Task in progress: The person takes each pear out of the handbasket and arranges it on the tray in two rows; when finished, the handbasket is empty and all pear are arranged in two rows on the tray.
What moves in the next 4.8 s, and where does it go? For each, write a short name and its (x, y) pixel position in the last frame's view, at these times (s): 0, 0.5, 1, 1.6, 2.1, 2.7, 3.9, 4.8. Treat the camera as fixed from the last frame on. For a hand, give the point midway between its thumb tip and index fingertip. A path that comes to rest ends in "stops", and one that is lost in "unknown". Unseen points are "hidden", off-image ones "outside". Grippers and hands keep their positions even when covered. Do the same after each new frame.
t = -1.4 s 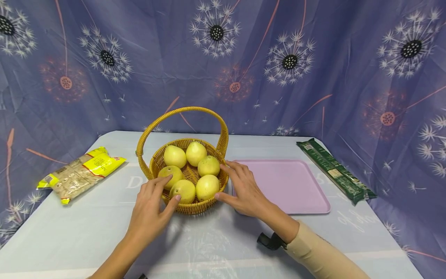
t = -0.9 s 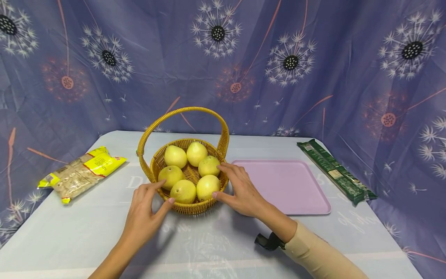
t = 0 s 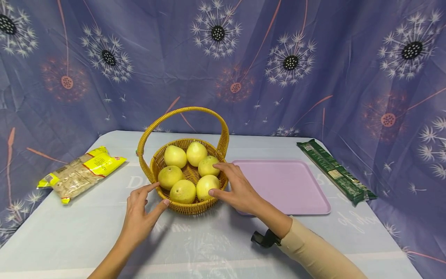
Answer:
right hand: (211, 180) (206, 181) (199, 182) (189, 181) (184, 183) (180, 188) (179, 194) (177, 193)

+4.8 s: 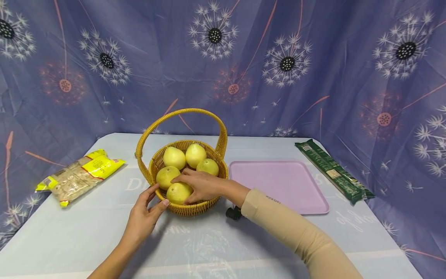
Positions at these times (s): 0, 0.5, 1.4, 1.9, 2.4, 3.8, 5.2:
yellow pear: (180, 193) (181, 191) (186, 178) (200, 169) (217, 166) (243, 161) (245, 162)
right hand: (176, 194) (177, 192) (185, 178) (200, 168) (217, 165) (245, 158) (246, 159)

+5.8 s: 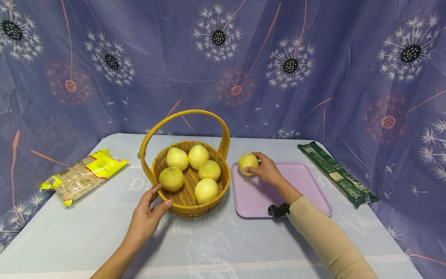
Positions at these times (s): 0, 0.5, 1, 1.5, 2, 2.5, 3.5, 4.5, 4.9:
yellow pear: (206, 191) (206, 191) (206, 191) (206, 191) (206, 191) (206, 191) (206, 191) (201, 193) (196, 193)
right hand: (249, 161) (251, 161) (252, 157) (251, 152) (239, 156) (223, 167) (205, 188) (197, 194) (193, 194)

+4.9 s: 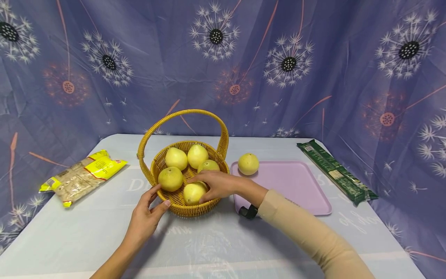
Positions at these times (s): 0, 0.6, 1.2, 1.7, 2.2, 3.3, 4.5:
yellow pear: (195, 193) (191, 193) (190, 193) (190, 191) (190, 188) (218, 169) (266, 161)
right hand: (192, 194) (189, 193) (188, 193) (188, 190) (190, 187) (220, 169) (269, 160)

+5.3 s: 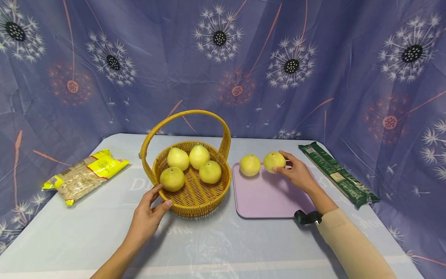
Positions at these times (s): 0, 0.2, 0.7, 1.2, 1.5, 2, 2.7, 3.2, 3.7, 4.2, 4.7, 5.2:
right hand: (278, 160) (278, 158) (277, 159) (277, 162) (276, 162) (279, 164) (279, 165) (280, 161) (264, 156) (222, 166) (205, 170) (205, 171)

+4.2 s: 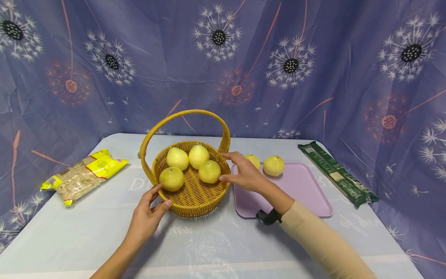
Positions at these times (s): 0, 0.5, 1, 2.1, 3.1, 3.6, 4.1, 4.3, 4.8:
yellow pear: (209, 172) (209, 172) (208, 173) (204, 177) stops
right hand: (222, 166) (205, 170) (204, 171) (202, 176) (200, 177) (198, 179) (199, 177) stops

